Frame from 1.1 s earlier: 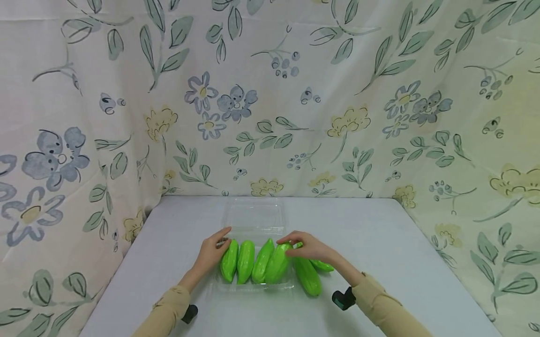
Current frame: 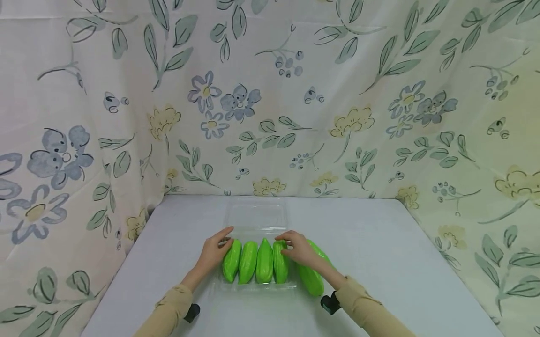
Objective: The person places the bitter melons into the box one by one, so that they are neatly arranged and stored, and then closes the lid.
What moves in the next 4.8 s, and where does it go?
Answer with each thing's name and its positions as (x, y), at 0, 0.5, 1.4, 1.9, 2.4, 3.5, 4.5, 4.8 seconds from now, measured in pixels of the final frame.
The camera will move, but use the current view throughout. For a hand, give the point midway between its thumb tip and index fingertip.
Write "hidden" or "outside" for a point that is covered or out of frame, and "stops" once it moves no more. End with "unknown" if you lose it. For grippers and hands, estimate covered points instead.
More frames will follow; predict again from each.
right hand: (278, 247) (276, 247) (275, 246) (277, 250) (288, 245) (320, 231) (311, 250) (313, 250)

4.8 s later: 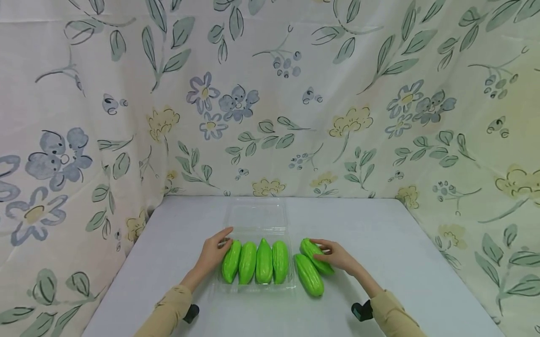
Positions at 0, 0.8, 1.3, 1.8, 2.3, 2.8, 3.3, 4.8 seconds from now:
green bitter melon: (316, 256) (317, 256) (316, 256) (317, 256) (316, 256) (317, 255) (321, 250) (322, 245)
right hand: (312, 250) (313, 250) (313, 250) (313, 249) (313, 250) (315, 247) (320, 242) (323, 236)

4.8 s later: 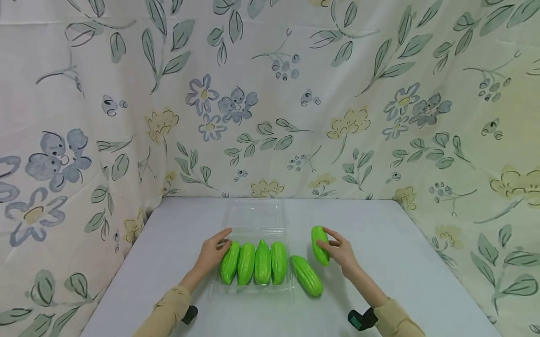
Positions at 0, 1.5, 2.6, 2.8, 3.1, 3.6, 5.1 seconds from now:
green bitter melon: (321, 245) (303, 250) (282, 251) (278, 252) (273, 252) (269, 252) (248, 252)
right hand: (321, 236) (303, 239) (282, 241) (278, 242) (274, 242) (270, 241) (248, 243)

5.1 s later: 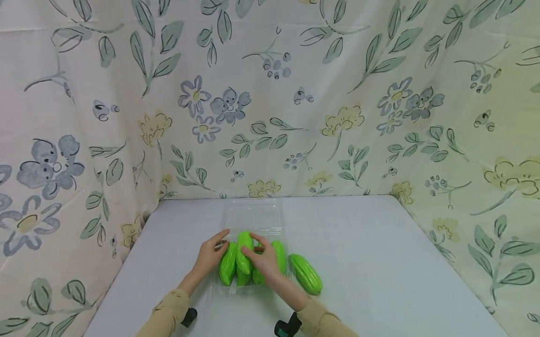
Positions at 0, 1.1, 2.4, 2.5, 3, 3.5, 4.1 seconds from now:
green bitter melon: (245, 253) (236, 255) stops
right hand: (245, 243) (234, 246) stops

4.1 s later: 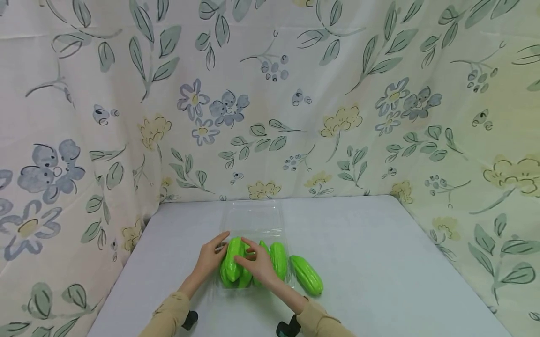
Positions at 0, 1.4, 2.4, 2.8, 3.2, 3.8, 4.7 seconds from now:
right hand: (236, 249) (254, 248) (280, 244) (288, 246) (295, 248) (303, 253) (300, 266)

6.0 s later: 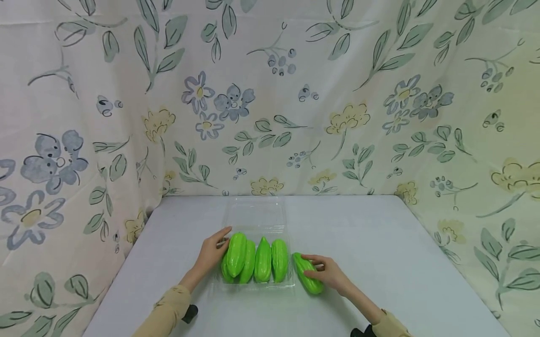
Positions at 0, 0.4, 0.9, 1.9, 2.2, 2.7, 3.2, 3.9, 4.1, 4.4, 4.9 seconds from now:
green bitter melon: (308, 273) (308, 274) (307, 274) (308, 275) (310, 273) (313, 265) (315, 253) (307, 253) (306, 252) (306, 253) (302, 254)
right hand: (303, 267) (302, 267) (302, 267) (304, 267) (307, 265) (312, 258) (314, 245) (306, 244) (306, 243) (305, 244) (301, 246)

